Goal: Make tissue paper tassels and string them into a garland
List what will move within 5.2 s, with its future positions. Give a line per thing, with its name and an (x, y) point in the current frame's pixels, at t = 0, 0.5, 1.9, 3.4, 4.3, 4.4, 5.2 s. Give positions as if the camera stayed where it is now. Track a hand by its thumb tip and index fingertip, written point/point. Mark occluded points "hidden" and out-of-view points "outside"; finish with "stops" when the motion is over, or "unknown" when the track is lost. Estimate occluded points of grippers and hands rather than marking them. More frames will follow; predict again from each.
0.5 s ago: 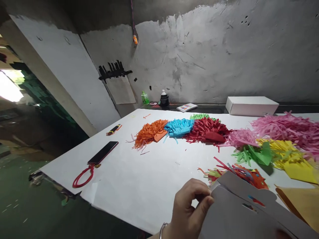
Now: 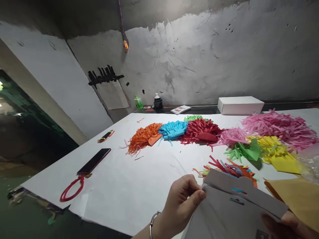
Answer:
white printed garland package: (234, 216) (231, 221) (218, 214) (224, 209) (238, 193) (238, 190) (249, 179)
tan paper sheet: (297, 199) (297, 199) (297, 199) (297, 199) (309, 201) (302, 202) (301, 208)
left hand: (204, 193)/(196, 201) (203, 186)/(204, 199) (208, 181)/(212, 177) (218, 163)/(216, 167) (267, 180)/(266, 180) (267, 178)/(267, 181) (284, 172)/(276, 177)

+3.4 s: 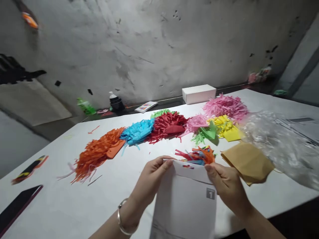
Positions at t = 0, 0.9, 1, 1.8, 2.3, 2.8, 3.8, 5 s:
white printed garland package: (184, 206) (203, 175) (203, 173) (207, 162) (208, 167) (207, 169) (209, 170) (166, 209)
tan paper sheet: (248, 161) (244, 162) (241, 165) (241, 170) (242, 175) (240, 176) (245, 179) (245, 179)
left hand: (176, 159)/(177, 163) (223, 154)/(223, 154) (222, 153)/(222, 155) (230, 145)/(227, 151) (227, 153)/(229, 153) (226, 153)/(229, 158) (224, 143)/(222, 138) (167, 161)/(166, 172)
right hand: (206, 167)/(213, 185) (248, 176)/(246, 167) (255, 168)/(258, 157) (250, 159)/(250, 153) (250, 157)/(250, 158) (244, 151)/(239, 151) unknown

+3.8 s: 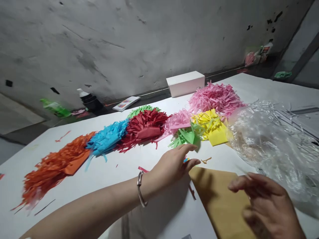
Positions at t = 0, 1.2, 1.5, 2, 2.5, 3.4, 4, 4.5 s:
white printed garland package: (167, 216) outside outside outside outside (62, 229) (94, 218) (68, 230)
multicolored tissue tassel bundle: (185, 161) (185, 161) (185, 161) (185, 161) (185, 161) (185, 161) (185, 195) (169, 219)
left hand: (198, 162)/(198, 153) outside outside outside outside unknown

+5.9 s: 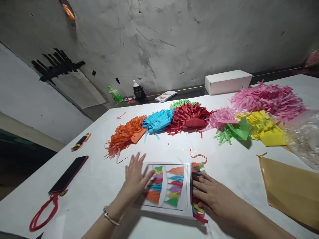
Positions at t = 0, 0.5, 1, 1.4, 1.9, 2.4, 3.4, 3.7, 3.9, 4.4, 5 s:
white printed garland package: (165, 189) (166, 192) (201, 196) (206, 173) (217, 149) (217, 150) (209, 194) (207, 197) (202, 206) (203, 221) (205, 214)
multicolored tissue tassel bundle: (197, 191) (189, 200) hidden (222, 217) (219, 143) (219, 143) hidden hidden hidden hidden hidden
left hand: (154, 170)/(148, 156) (164, 195)/(165, 162) (178, 178)/(176, 182) (185, 208)/(177, 163) (164, 176)/(162, 156) (171, 171)/(168, 151) (168, 186)/(168, 168) (166, 172)/(168, 173) (170, 176)/(168, 149) (171, 191)/(177, 173) (179, 187)/(182, 176)
right hand: (197, 204)/(189, 195) (210, 204)/(200, 200) (248, 226)/(260, 174) (210, 183)/(210, 167) (227, 171)/(227, 159) (229, 180)/(224, 172) (245, 198)/(253, 179) (256, 211)/(262, 196) (235, 186)/(244, 160) (251, 189)/(232, 185) (231, 182)/(226, 162)

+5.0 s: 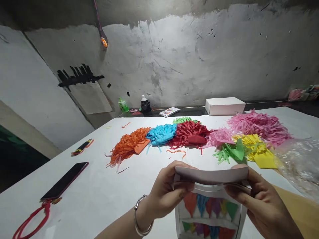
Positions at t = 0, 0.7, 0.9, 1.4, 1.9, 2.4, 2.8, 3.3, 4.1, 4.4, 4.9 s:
white printed garland package: (209, 209) (211, 211) (211, 211) (212, 213) (211, 215) (206, 187) (209, 193) (206, 200) (219, 203) (218, 211) (212, 220)
left hand: (191, 186)/(193, 178) (195, 179)/(199, 177) (197, 195)/(200, 186) (200, 194)/(202, 181) (197, 182)/(200, 178) (203, 177)/(196, 163) (205, 185)/(198, 186) (203, 177)/(189, 148) (228, 181)/(237, 181) (218, 184)/(226, 184) (202, 181)/(209, 180)
right hand: (229, 187)/(225, 172) (223, 182)/(219, 173) (232, 188)/(225, 186) (239, 201)/(224, 185) (233, 187)/(219, 181) (225, 169)/(216, 165) (220, 176)/(204, 171) (214, 186)/(198, 173) (237, 175)/(224, 179) (239, 193)/(227, 182) (241, 189)/(234, 186)

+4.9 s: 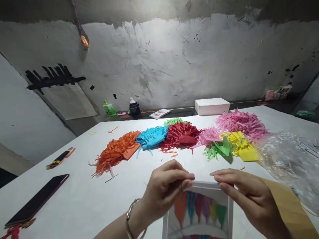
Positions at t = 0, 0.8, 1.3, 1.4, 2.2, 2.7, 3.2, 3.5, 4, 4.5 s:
white printed garland package: (198, 216) (192, 196) (200, 183) (205, 181) (236, 189) (237, 186) (235, 187) (237, 175) (221, 181) (196, 197)
tan paper sheet: (289, 211) (289, 211) (289, 211) (289, 211) (265, 208) (257, 219) (252, 227) (244, 200) stops
left hand: (189, 180)/(196, 178) (185, 163)/(183, 168) (206, 155)/(201, 163) (212, 155)/(207, 163) (250, 177)/(255, 179) (251, 175)/(259, 181) (248, 173)/(254, 178) (248, 154)/(247, 154) (221, 162)/(224, 164) (197, 171)/(202, 173)
right hand: (224, 183)/(218, 181) (179, 212)/(181, 180) (207, 166)/(203, 166) (214, 173)/(209, 174) (277, 184)/(275, 177) (269, 177)/(262, 177) (272, 177)/(267, 179) (270, 180)/(277, 165) (252, 168)/(253, 166) (207, 174)/(207, 178)

